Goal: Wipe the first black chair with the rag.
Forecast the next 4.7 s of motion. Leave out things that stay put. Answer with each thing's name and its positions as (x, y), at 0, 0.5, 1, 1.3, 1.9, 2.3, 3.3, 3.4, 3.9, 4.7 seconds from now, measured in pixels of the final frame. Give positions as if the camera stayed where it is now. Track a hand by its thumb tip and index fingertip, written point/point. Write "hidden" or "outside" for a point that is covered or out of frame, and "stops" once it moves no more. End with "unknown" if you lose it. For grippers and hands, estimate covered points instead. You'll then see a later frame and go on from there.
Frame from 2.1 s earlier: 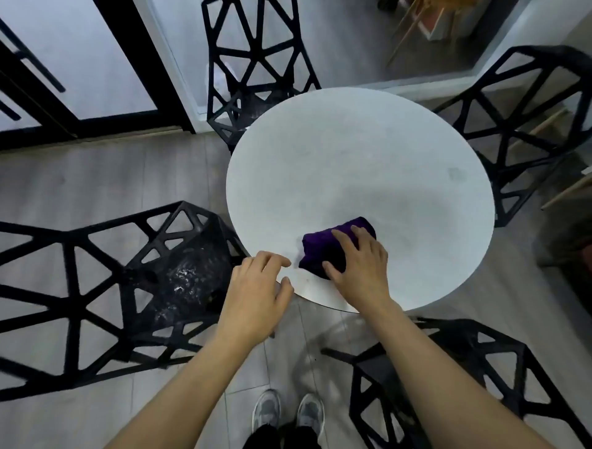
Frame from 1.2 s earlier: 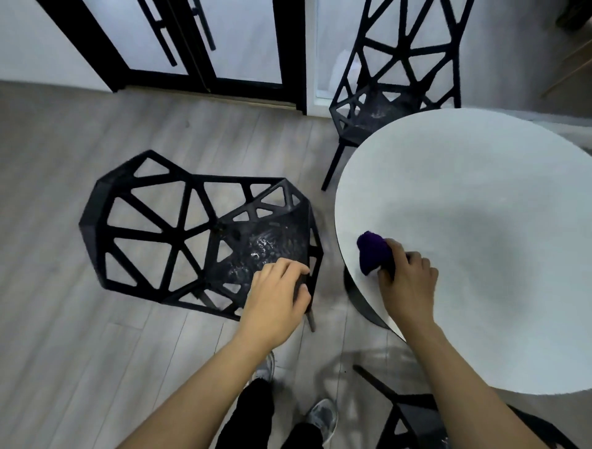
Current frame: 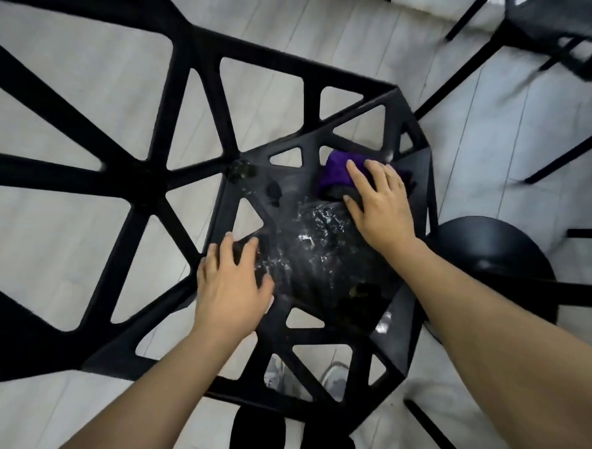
purple rag: (350, 176) (292, 257) (314, 248) (372, 202) (364, 270) (392, 164) (308, 226) (304, 216) (240, 214) (237, 274)
left hand: (262, 270)/(249, 233) (247, 269)/(226, 232) (273, 248)/(268, 211) (315, 247)/(323, 214) (302, 249)/(323, 217) (304, 253)/(324, 216) (228, 249)/(218, 213) (223, 254)/(216, 214) (207, 243)/(203, 211) (216, 223)/(219, 234)
right hand: (352, 192)/(359, 163) (302, 278)/(290, 246) (333, 271)/(320, 239) (386, 225)/(384, 191) (371, 297)/(369, 259) (398, 189)/(402, 155) (320, 247)/(316, 214) (308, 232)/(305, 200) (255, 233)/(239, 203) (256, 286)/(234, 262)

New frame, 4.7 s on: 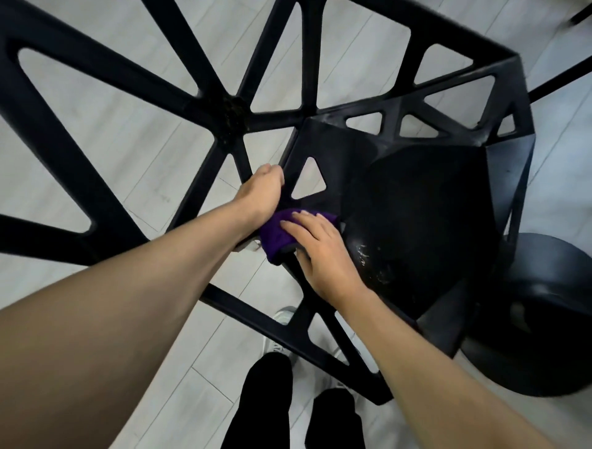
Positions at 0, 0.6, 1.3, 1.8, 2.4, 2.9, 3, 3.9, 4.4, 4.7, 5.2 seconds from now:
purple rag: (289, 233) (324, 196) (367, 147) (392, 157) (302, 207) (327, 251) (339, 250) (239, 84) (280, 30) outside outside
left hand: (284, 176)/(285, 188) (283, 184)/(283, 175) (311, 243)/(324, 208) (303, 246)/(324, 209) (230, 271)/(222, 232) (235, 267)/(232, 222) (210, 251)/(220, 201) outside outside outside outside
right hand: (304, 249)/(288, 221) (339, 215)/(332, 186) (373, 180)/(374, 150) (406, 188)/(408, 156) (314, 229)/(309, 200) (341, 271)/(331, 242) (349, 274)/(345, 242) (224, 117)/(238, 85) (268, 34)/(287, 21) outside outside

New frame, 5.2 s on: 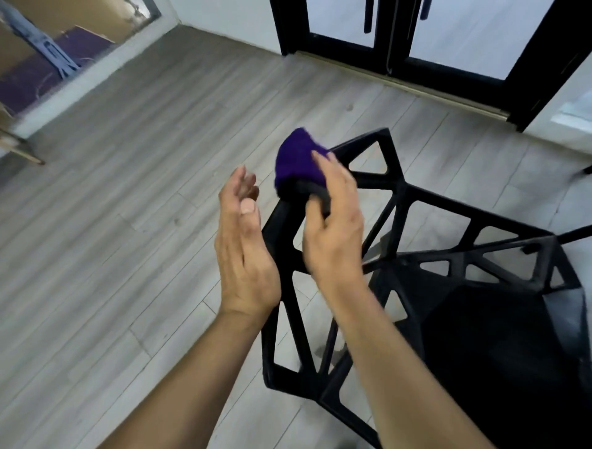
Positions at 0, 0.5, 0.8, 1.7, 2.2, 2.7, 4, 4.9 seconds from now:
purple rag: (302, 170) (279, 236) (296, 304) (271, 377) (333, 250) (341, 256) (396, 273) (500, 360)
left hand: (241, 203)/(243, 170) (217, 196)/(245, 182) (276, 186)/(301, 186) (280, 182)/(285, 161) (301, 202)/(294, 165) (305, 204)/(302, 164) (346, 313)/(337, 277) (430, 356)/(433, 323)
right hand: (315, 202)/(317, 157) (295, 274)/(289, 230) (306, 330)/(300, 289) (293, 406)/(285, 361) (330, 275)/(341, 239) (342, 272)/(350, 241) (398, 292)/(394, 268) (521, 383)/(503, 349)

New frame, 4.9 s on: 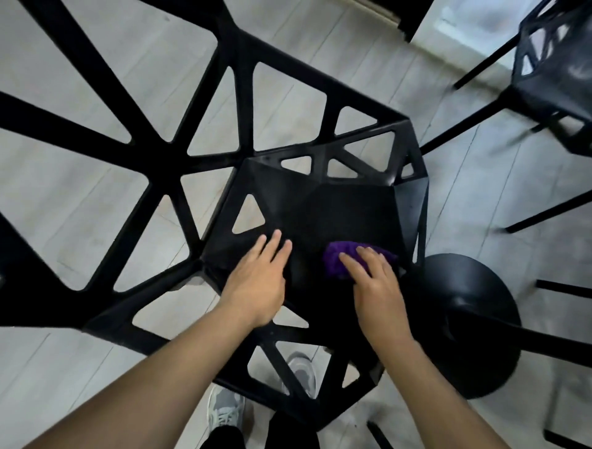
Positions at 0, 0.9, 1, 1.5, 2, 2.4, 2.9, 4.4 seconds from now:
purple rag: (352, 260) (263, 168) (280, 166) (398, 112) (375, 142) (418, 134) (405, 140) (238, 254)
left hand: (279, 268)/(286, 232) (276, 273)/(274, 229) (281, 272)/(274, 229) (305, 244)/(293, 218) (327, 246)/(327, 200) (331, 252)/(327, 202) (331, 253)/(329, 202) (213, 194)/(225, 196)
right hand: (367, 278)/(354, 249) (285, 181)/(261, 160) (304, 181)/(284, 161) (401, 134)/(405, 99) (380, 161)/(376, 132) (413, 153)/(417, 122) (405, 153)/(407, 127) (246, 274)/(229, 257)

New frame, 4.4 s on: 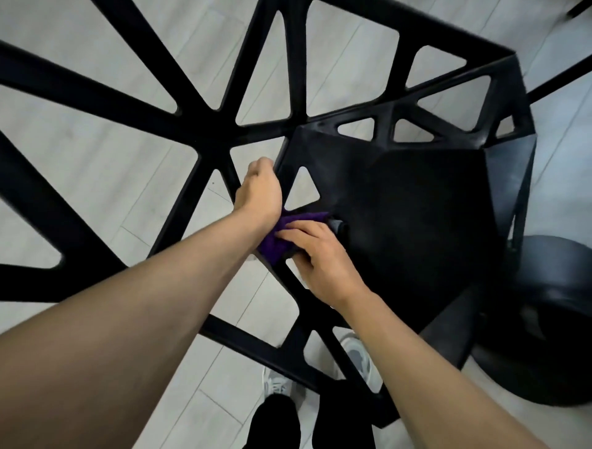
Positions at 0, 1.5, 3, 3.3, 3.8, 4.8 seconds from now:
purple rag: (290, 233) (472, 212) (310, 89) (331, 120) (446, 107) (495, 88)
left hand: (263, 167)/(276, 170) (386, 266)/(401, 223) (360, 265)/(363, 205) (361, 263)/(367, 197) (365, 265)/(367, 192) (359, 269)/(363, 198)
right hand: (299, 254)/(281, 236) (485, 242)/(482, 209) (325, 126)/(307, 83) (338, 143)/(323, 120) (444, 139)/(436, 106) (482, 116)/(484, 79)

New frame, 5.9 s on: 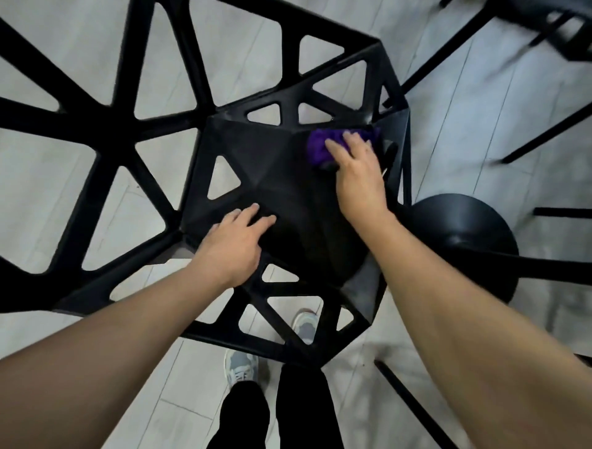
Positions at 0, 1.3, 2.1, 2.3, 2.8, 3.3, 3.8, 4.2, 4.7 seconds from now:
purple rag: (338, 148) (336, 250) outside outside (115, 125) outside (75, 201) outside (59, 317)
left hand: (254, 239)/(272, 210) (229, 225)/(238, 165) unknown
right hand: (349, 170)/(337, 147) (338, 281)/(336, 245) outside outside (125, 161)/(119, 121) (143, 26)/outside (95, 229)/(84, 187) outside (87, 351)/(57, 306)

